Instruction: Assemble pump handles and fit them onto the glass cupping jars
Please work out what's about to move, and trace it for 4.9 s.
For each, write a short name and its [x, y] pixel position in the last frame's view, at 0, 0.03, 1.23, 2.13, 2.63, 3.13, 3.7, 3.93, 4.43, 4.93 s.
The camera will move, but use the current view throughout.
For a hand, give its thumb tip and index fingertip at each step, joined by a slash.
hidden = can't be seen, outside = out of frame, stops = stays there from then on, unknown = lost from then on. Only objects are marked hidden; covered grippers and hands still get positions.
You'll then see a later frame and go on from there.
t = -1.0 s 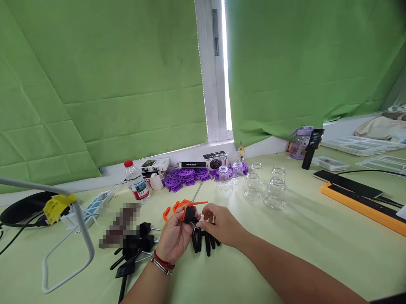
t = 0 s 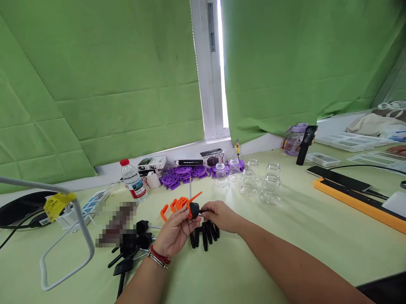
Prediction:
black pump handle assembly with orange lever and metal rod: [194, 209] [193, 209] [187, 206] [180, 204] [180, 202] [177, 206] [181, 208] [181, 208] [180, 209] [189, 214]
left hand: [191, 210]/[195, 207] [190, 209]/[193, 206] [183, 206]/[189, 202] [173, 203]/[177, 204] [180, 205]/[175, 196] [183, 207]/[178, 196] [187, 210]/[193, 211] [188, 209]/[192, 211] [187, 210]/[191, 214] [195, 213]/[195, 208]
right hand: [204, 213]/[201, 216] [206, 211]/[203, 214] [208, 212]/[206, 212] [199, 218]/[196, 218] [194, 220]/[193, 223] [195, 216]/[197, 223] [196, 217]/[198, 223] [195, 218]/[198, 225] [194, 222]/[200, 228] [194, 217]/[202, 224]

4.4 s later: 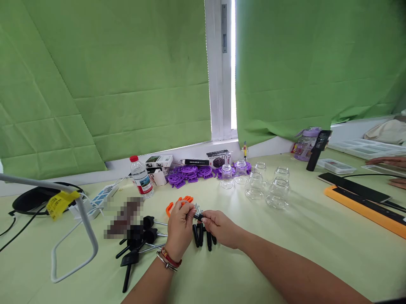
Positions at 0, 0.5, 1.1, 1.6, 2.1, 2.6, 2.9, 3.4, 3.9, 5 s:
black pump handle assembly with orange lever and metal rod: [187, 207] [195, 212] [196, 210] [199, 214] [200, 213] [203, 216] [201, 214] [180, 207] [184, 210] [191, 218]
left hand: [193, 208]/[197, 213] [201, 212]/[200, 208] [216, 230]/[196, 201] [219, 242]/[200, 206] [215, 237]/[201, 204] [219, 239]/[204, 201] [219, 237]/[203, 201] [191, 207]/[179, 194] [177, 198]/[187, 201] [184, 199]/[195, 210]
right hand: [199, 221]/[205, 228] [200, 216]/[208, 224] [202, 214]/[205, 224] [199, 223]/[205, 231] [198, 220]/[204, 231] [197, 221]/[204, 229] [197, 219]/[202, 230] [210, 208]/[205, 207] [204, 212]/[200, 212] [201, 202]/[201, 203]

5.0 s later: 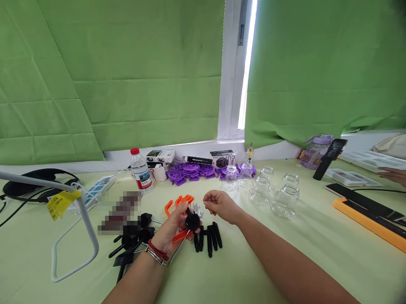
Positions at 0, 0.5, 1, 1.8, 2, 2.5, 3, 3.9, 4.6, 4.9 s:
black pump handle assembly with orange lever and metal rod: [193, 221] [197, 227] [198, 230] [199, 233] [200, 232] [200, 234] [199, 234] [190, 222] [188, 205] [185, 202]
small metal spring: [205, 206] [196, 212] [199, 217] hidden hidden hidden hidden hidden hidden hidden
left hand: [187, 200]/[197, 213] [193, 205]/[201, 218] [197, 210]/[204, 223] [201, 213]/[206, 228] [200, 213]/[206, 228] [201, 216]/[207, 229] [200, 215]/[206, 228] [186, 199]/[195, 215] [206, 229]/[192, 196] [200, 215]/[186, 194]
right hand: [204, 204]/[203, 204] [199, 215]/[198, 213] [202, 220]/[198, 220] [201, 229]/[201, 224] [201, 231]/[201, 223] [202, 236]/[202, 226] [200, 236]/[201, 225] [197, 226]/[199, 221] [192, 201]/[187, 208] unknown

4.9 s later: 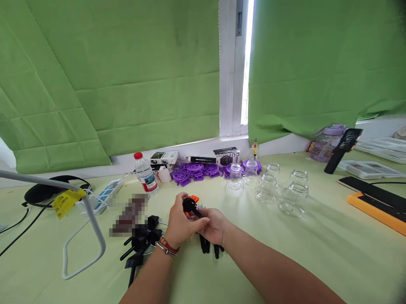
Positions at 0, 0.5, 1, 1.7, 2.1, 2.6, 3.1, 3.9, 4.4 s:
black pump handle assembly with orange lever and metal rod: [189, 204] [196, 221] [207, 237] [209, 239] [208, 241] [208, 241] [207, 240] [206, 237] [208, 234]
small metal spring: hidden [209, 202] [203, 216] [208, 224] hidden hidden hidden hidden hidden
left hand: [205, 218]/[190, 196] [183, 200]/[198, 211] [199, 209]/[214, 228] [204, 214]/[216, 235] [206, 216]/[217, 236] [206, 217]/[216, 235] [205, 216]/[216, 234] [205, 216]/[213, 231] [206, 214]/[212, 226]

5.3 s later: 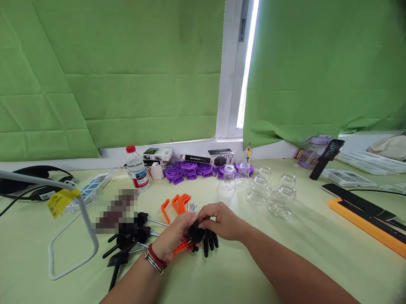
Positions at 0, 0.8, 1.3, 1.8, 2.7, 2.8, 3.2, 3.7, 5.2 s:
left hand: [195, 211]/[200, 224] [196, 211]/[201, 224] [196, 211]/[200, 222] [200, 217]/[197, 222] [201, 219]/[197, 223] [201, 220]/[197, 223] [201, 220]/[198, 223] [200, 219]/[199, 224] [198, 216]/[198, 223]

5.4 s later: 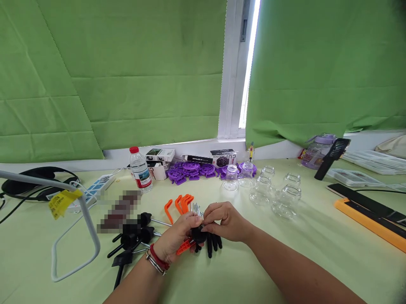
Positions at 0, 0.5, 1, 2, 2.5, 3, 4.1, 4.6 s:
black pump handle assembly with orange lever and metal rod: [199, 233] [199, 233] [198, 233] [197, 230] [196, 229] [197, 229] [197, 229] [192, 225]
left hand: [201, 216]/[202, 223] [202, 216]/[202, 224] [200, 215]/[202, 223] [199, 211]/[202, 220] [197, 210]/[200, 219] [198, 210]/[201, 222] [198, 212]/[202, 223] [192, 206]/[197, 216]
right hand: [202, 230]/[200, 230] [203, 232]/[200, 228] [201, 232]/[198, 224] [200, 230]/[199, 225] [201, 228]/[200, 224] [201, 225]/[198, 223] [200, 228]/[201, 225] [201, 226]/[198, 222]

